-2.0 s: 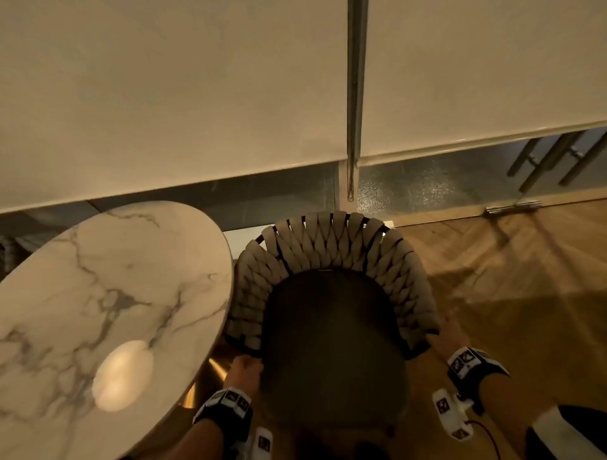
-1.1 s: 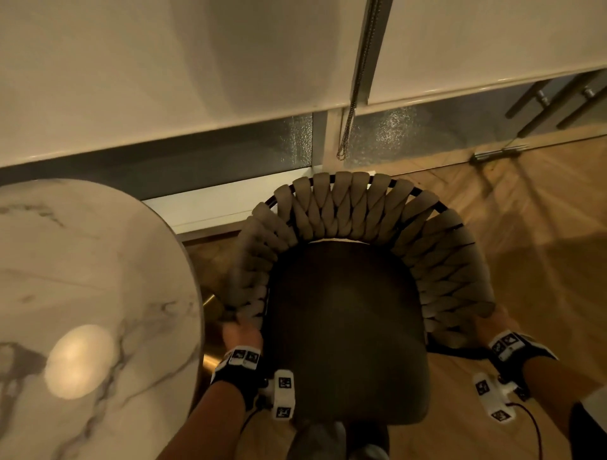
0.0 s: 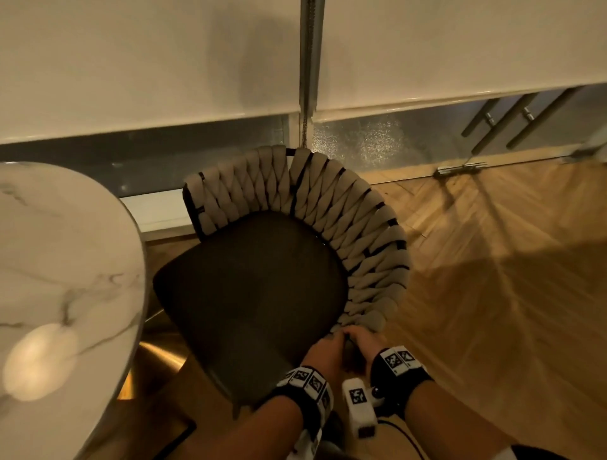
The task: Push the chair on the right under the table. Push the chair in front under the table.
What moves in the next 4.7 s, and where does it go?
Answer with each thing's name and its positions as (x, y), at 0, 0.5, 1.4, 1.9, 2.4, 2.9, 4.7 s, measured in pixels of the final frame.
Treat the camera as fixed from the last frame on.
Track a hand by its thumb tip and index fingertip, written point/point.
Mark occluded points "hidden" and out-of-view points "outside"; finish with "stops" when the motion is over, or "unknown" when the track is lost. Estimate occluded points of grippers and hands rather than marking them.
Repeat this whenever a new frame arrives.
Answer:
grey woven-back chair: (289, 266) (284, 277) (306, 250) (301, 253) (292, 252) (289, 248) (289, 248)
left hand: (358, 368)/(347, 332) (327, 391)/(328, 358) (274, 360)/(289, 335) (258, 360)/(270, 337) (247, 363)/(256, 340) unknown
right hand: (339, 333)/(343, 343) (366, 306)/(384, 312) (372, 298)/(375, 296) (355, 302)/(364, 298) (346, 303)/(358, 299) unknown

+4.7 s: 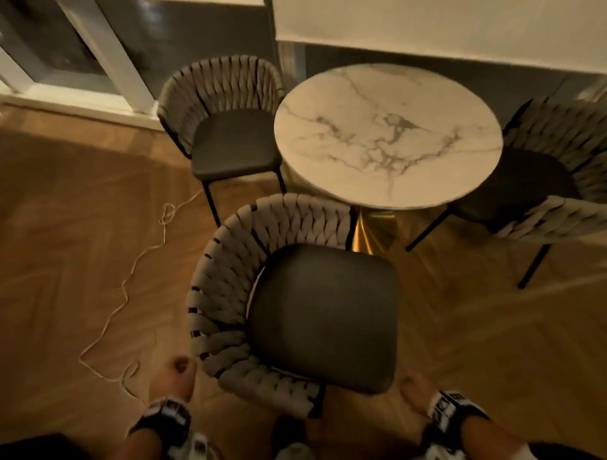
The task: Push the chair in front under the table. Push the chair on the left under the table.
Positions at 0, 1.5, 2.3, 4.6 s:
grey woven-back chair: (289, 304) (289, 303) (299, 321) (300, 239)

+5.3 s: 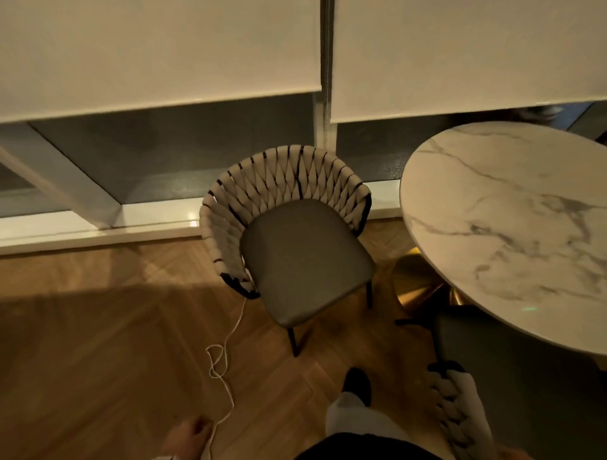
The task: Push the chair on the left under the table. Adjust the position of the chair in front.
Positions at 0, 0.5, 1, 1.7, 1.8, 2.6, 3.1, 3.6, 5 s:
grey woven-back chair: (517, 398) (517, 398) (517, 398) (517, 398) (517, 398) (517, 398) (517, 398) (517, 398) (580, 429)
grey woven-back chair: (289, 237) (287, 232) (283, 234) (303, 255) (305, 255) (316, 234) (313, 224) stops

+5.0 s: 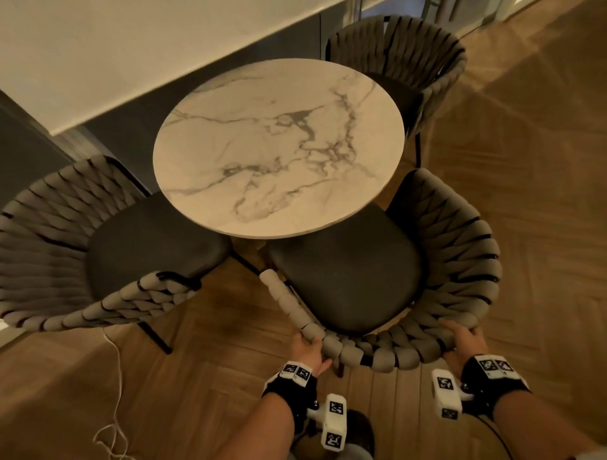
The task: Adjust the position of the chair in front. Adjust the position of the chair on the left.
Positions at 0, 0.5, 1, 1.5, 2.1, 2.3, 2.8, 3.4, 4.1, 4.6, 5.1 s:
grey woven-back chair: (379, 280) (383, 274) (384, 269) (380, 271) (383, 267) stops
grey woven-back chair: (114, 251) (114, 251) (114, 251) (114, 251) (114, 251) (114, 251) (114, 251) (109, 247) (118, 236) stops
left hand: (318, 339)/(314, 330) (325, 334)/(307, 322) (342, 326)/(323, 315) (337, 331)/(328, 322) (280, 360)/(285, 357) (214, 388)/(220, 383) (81, 363)/(88, 363) (44, 325)/(33, 312) (71, 314)/(60, 304) (74, 315)/(64, 302) (70, 313)/(58, 302)
right hand: (442, 324)/(455, 320) (440, 325)/(448, 315) (448, 322)/(458, 309) (447, 326)/(460, 310) (452, 342)/(451, 351) (421, 325)/(419, 343) (184, 283)/(187, 294) (133, 286)/(145, 278) (144, 263)/(160, 262) (153, 269)/(167, 261) (148, 270)/(161, 263)

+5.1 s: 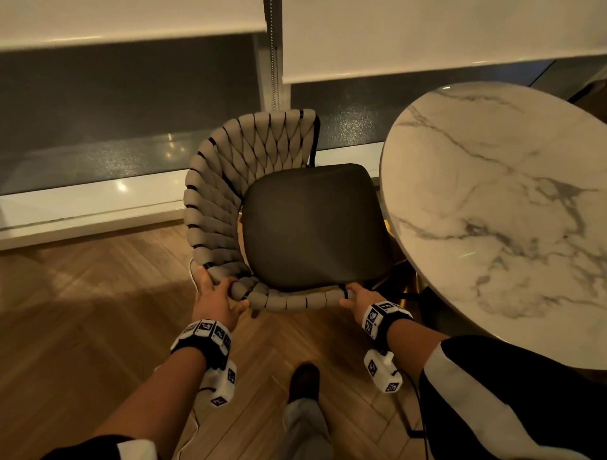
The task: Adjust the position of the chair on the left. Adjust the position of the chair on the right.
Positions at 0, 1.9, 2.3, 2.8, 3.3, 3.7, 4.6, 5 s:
grey woven-back chair: (289, 216) (308, 137) stops

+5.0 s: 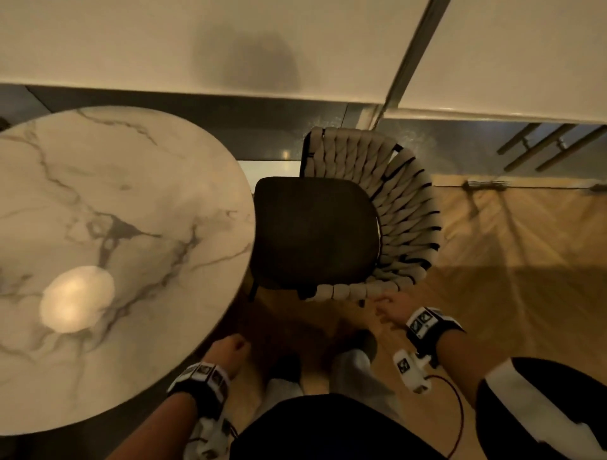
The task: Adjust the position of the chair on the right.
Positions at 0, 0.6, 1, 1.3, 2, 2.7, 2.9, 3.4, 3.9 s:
grey woven-back chair: (343, 220) (356, 215) (348, 205) (340, 198) (330, 213) (332, 220) (332, 221) (326, 215) (327, 218)
left hand: (259, 341)/(259, 346) (349, 300)/(341, 283) (335, 279)/(321, 268) (328, 274)/(309, 263) (309, 301)/(295, 287) (307, 310)/(292, 295) (307, 310)/(293, 295) (306, 297)/(294, 288) (305, 297)/(292, 287)
right hand: (374, 299)/(368, 298) (416, 270)/(417, 273) (401, 243)/(404, 246) (388, 248)/(400, 250) (374, 274)/(378, 269) (376, 286)/(377, 280) (376, 286)/(375, 281) (371, 266)/(372, 268) (373, 266)/(371, 268)

